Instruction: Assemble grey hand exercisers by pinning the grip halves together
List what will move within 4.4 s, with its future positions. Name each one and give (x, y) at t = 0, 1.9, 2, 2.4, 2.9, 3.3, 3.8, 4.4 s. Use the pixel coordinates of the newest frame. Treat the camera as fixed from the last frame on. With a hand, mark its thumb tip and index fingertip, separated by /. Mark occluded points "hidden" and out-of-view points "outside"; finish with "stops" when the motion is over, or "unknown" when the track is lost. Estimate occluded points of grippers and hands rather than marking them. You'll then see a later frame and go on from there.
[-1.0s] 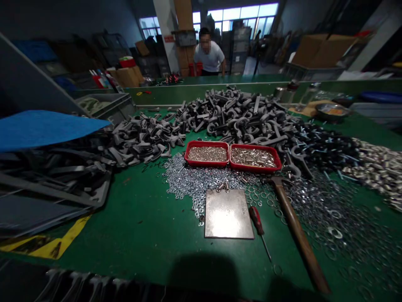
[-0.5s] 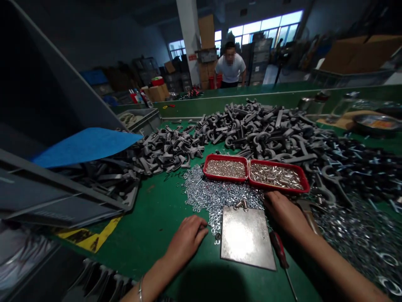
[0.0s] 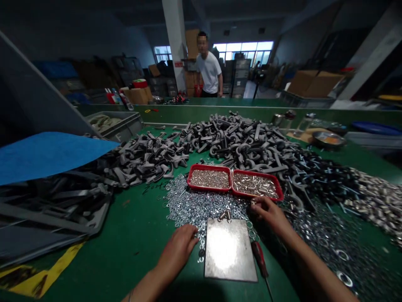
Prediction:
grey grip half with adjuster slot: hidden hidden (157, 168) (207, 264) (218, 272) outside (213, 243) (222, 255)
steel coil spring: hidden hidden (231, 243) (239, 253) (245, 265) (236, 270) (210, 225) (215, 243)
left hand: (196, 237)/(197, 236) (168, 170)/(166, 164) (166, 179)/(164, 165) (214, 271)/(215, 252) (221, 276)/(222, 253) outside/(252, 294) (218, 228)/(216, 234) (224, 242)/(228, 243)

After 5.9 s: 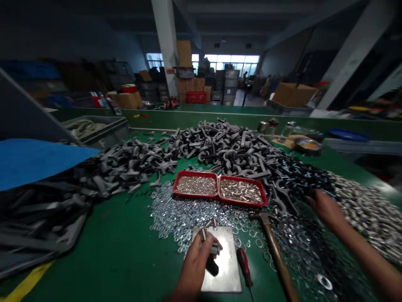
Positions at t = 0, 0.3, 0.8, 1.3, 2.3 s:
grey grip half with adjuster slot: (214, 250) (209, 262) (200, 288) (202, 286) (201, 282)
steel coil spring: (203, 235) (198, 240) (192, 258) (199, 269) (198, 262)
black-knobbed adjusting screw: (311, 196) (229, 254) (217, 285) (213, 293) (213, 285)
left hand: (211, 236)/(214, 245) (209, 241)/(214, 248) (200, 263)/(207, 271) (207, 277)/(208, 281) (202, 263)/(206, 269)
right hand: (299, 194)/(300, 195) (241, 251)/(240, 242) (219, 299)/(214, 288) (217, 275)/outside (207, 295)/outside

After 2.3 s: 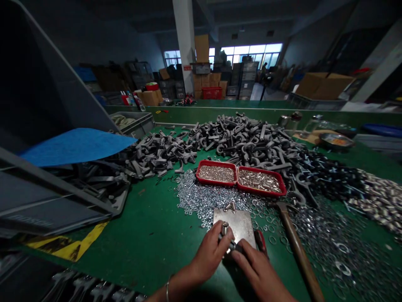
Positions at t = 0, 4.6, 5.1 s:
left hand: (229, 230)/(231, 236) (237, 157)/(235, 155) (230, 159)/(228, 159)

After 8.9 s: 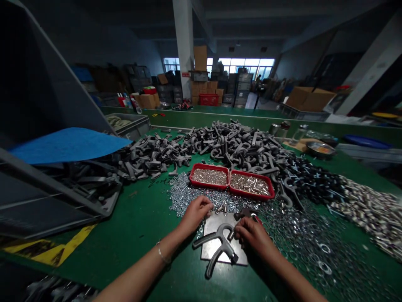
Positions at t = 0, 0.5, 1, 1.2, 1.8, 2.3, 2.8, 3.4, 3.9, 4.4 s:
wooden-handled hammer: (251, 220) (246, 221) (268, 232) (264, 241) (260, 261) (280, 256) (278, 243) stops
red-handled screwdriver: (260, 223) (260, 223) (260, 223) (260, 223) (260, 223) (260, 223) (248, 208) (238, 221) (234, 228) (239, 220)
grey grip half with adjuster slot: (219, 253) (216, 251) (221, 252) (218, 255) (219, 251) (218, 242) (216, 238) stops
grey hooked grip half: (214, 235) (221, 229) (230, 230) (224, 231) (221, 230) (232, 245) (229, 244) (229, 247) stops
steel coil spring: (231, 236) (229, 235) (232, 235) (231, 236) (227, 229) (225, 224) (220, 223) stops
black-knobbed adjusting screw: (234, 258) (234, 259) (235, 258) (234, 259) (221, 242) (211, 228) hidden hidden hidden hidden
left hand: (214, 204)/(212, 206) (220, 232)/(219, 235) (227, 233)/(224, 236) (232, 247)/(227, 230) (220, 254)/(216, 224) (218, 234)/(215, 215) (218, 245)/(218, 229) stops
right hand: (238, 226)/(238, 233) (245, 231)/(243, 224) (263, 233)/(265, 231) (267, 248)/(260, 232) (267, 268)/(246, 243) (271, 240)/(269, 243) (249, 209)/(253, 210) (233, 217)/(233, 219) (226, 226)/(227, 226) (233, 217)/(234, 219)

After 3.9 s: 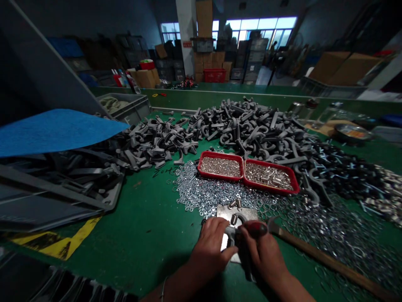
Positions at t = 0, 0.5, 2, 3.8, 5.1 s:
red-handled screwdriver: (251, 228) (257, 220) (260, 221) hidden (284, 206)
grey hooked grip half: (246, 253) (246, 250) (246, 248) (245, 240) (245, 240)
left hand: (232, 246)/(232, 227) (234, 247)/(232, 228) (234, 248)/(232, 226) (220, 162)/(218, 157) (235, 234)/(235, 231)
right hand: (245, 229)/(244, 226) (253, 219)/(253, 219) (255, 221)/(256, 219) (231, 170)/(234, 171) (239, 194)/(240, 196)

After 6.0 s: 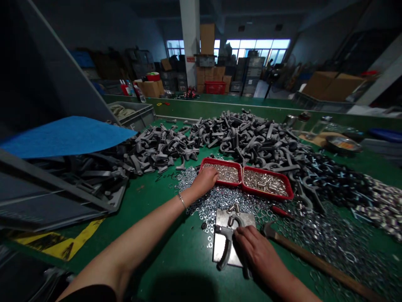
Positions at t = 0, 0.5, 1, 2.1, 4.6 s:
wooden-handled hammer: (314, 261) (317, 251) hidden (280, 252) (282, 249)
left hand: (218, 175)/(217, 177) (218, 172)/(215, 167) (217, 166)/(218, 166) (234, 213)/(233, 218) (176, 156)/(177, 153)
right hand: (242, 241)/(233, 234) (300, 248)/(298, 244) unknown

